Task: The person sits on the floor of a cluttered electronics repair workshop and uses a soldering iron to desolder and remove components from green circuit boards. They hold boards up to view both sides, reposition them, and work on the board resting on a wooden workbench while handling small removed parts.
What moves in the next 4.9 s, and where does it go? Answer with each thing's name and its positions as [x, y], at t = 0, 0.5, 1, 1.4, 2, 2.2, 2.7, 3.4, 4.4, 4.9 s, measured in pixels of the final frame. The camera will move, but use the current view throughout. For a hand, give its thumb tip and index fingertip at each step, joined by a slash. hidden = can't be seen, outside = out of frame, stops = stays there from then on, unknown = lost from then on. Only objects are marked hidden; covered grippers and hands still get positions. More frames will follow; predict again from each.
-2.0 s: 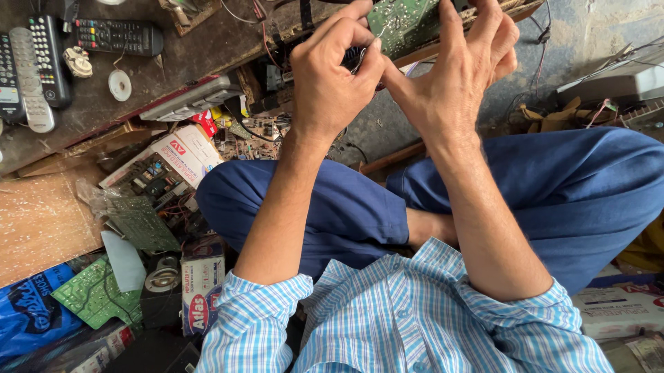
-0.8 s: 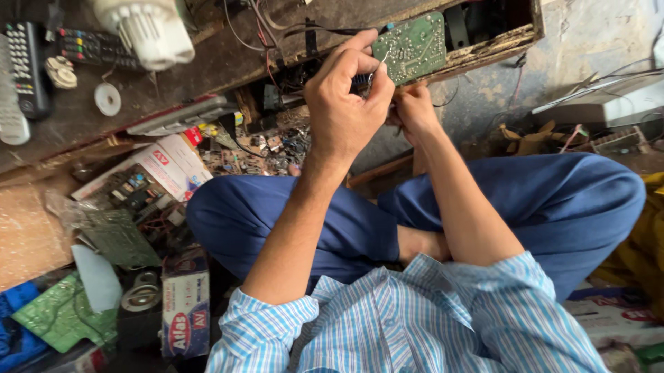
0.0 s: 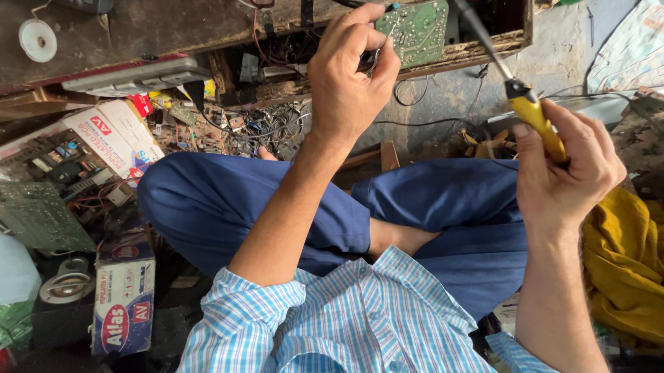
yellow-handled soldering iron: [522, 98] [563, 49] [517, 77] [506, 71] [505, 69] [513, 65] [506, 66] [506, 66] [503, 66] [516, 65]
right hand: [529, 126]/[550, 113] [574, 93]/[592, 66] [524, 98]/[541, 81] [515, 97]/[530, 77] [512, 94]/[528, 72] [519, 92]/[536, 70] [514, 91]/[530, 71] [516, 94]/[531, 77] [515, 91]/[527, 74] [527, 96]/[541, 74]

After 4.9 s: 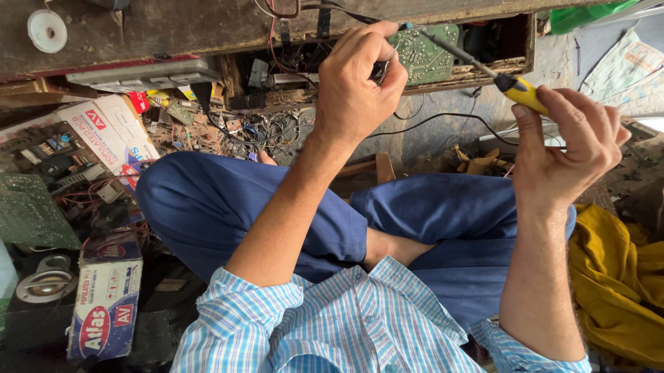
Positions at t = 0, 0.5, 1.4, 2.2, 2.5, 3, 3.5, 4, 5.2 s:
small green circuit board: [426, 55] [426, 55] [421, 66] [403, 55] [403, 56] [403, 49] [396, 48] [394, 45] [388, 48]
yellow-handled soldering iron: [514, 88] [504, 88] [521, 105] [483, 55] [481, 56] [456, 63] [435, 82] [485, 65] [455, 83]
left hand: [394, 56]/[384, 59] [393, 58]/[383, 60] [391, 71]/[386, 66] [365, 66]/[363, 58] [365, 70]/[360, 71] [390, 44]/[383, 37] [397, 58]/[393, 50] [398, 61]/[395, 50] [394, 65]/[385, 61]
right hand: [523, 118]/[537, 99] [513, 114]/[527, 98] [486, 120]/[499, 108] [426, 58]/[476, 48] [431, 55]/[473, 51] [412, 68]/[449, 70] [398, 83]/[424, 86] [429, 72]/[465, 70] [409, 93]/[443, 84]

